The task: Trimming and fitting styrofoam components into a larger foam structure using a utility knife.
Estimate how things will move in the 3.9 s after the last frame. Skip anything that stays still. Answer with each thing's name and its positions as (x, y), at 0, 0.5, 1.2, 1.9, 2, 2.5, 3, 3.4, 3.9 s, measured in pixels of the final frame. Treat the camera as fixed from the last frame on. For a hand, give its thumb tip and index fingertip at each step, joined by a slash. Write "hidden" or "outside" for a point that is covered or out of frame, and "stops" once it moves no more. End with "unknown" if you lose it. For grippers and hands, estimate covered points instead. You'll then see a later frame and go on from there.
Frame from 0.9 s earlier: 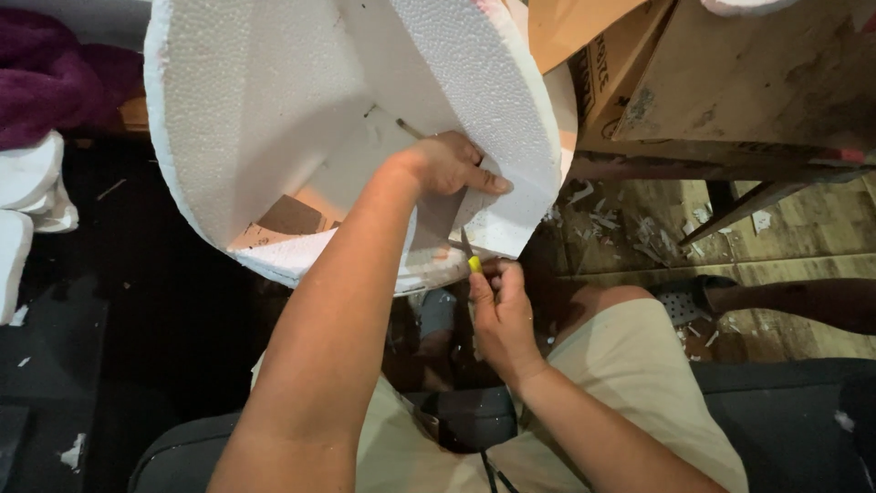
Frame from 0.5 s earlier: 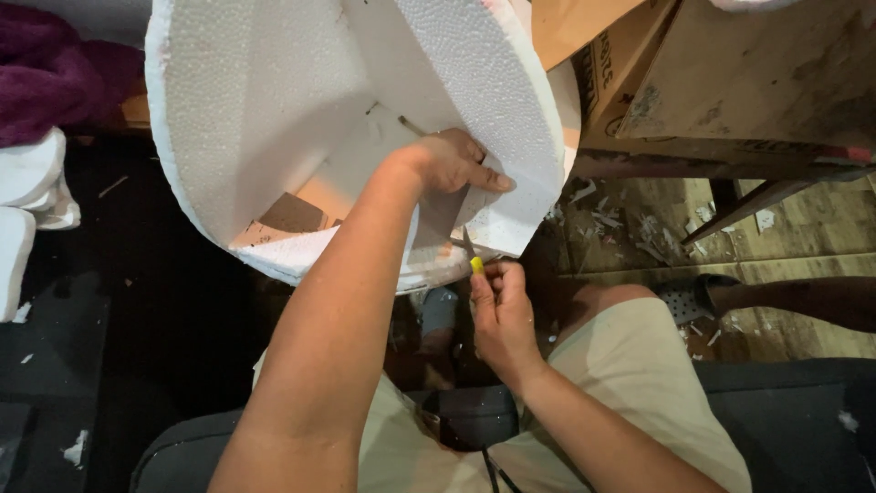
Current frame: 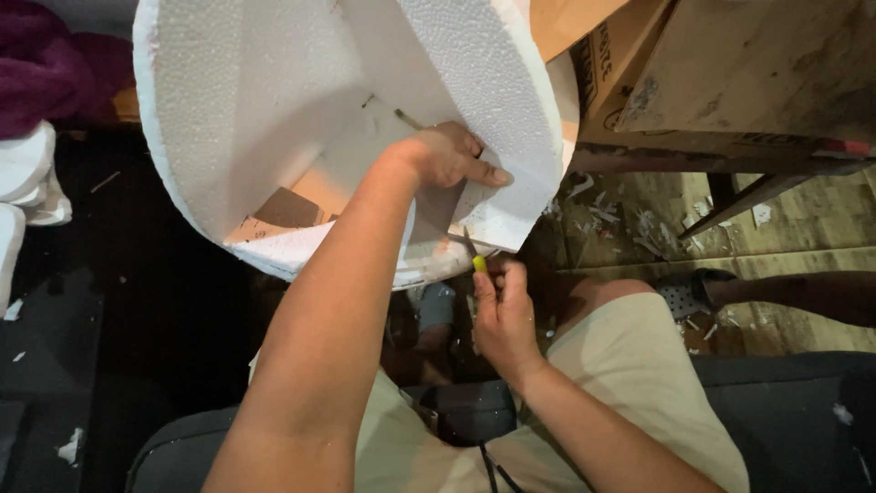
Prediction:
left hand: (517, 185)/(489, 154) (513, 180)/(483, 154) (473, 207)/(468, 170) (473, 205)/(468, 181) (475, 205)/(469, 179) (479, 196)/(467, 170) (481, 203)/(467, 172) (480, 203)/(469, 178) (476, 196)/(466, 178)
right hand: (478, 274)/(487, 272) (485, 276)/(494, 277) (488, 279)/(493, 278) (488, 275)/(492, 275) (484, 275)/(490, 276) (487, 269)/(493, 269) (488, 270)/(496, 269) (494, 267)/(501, 265) (496, 269)/(504, 266)

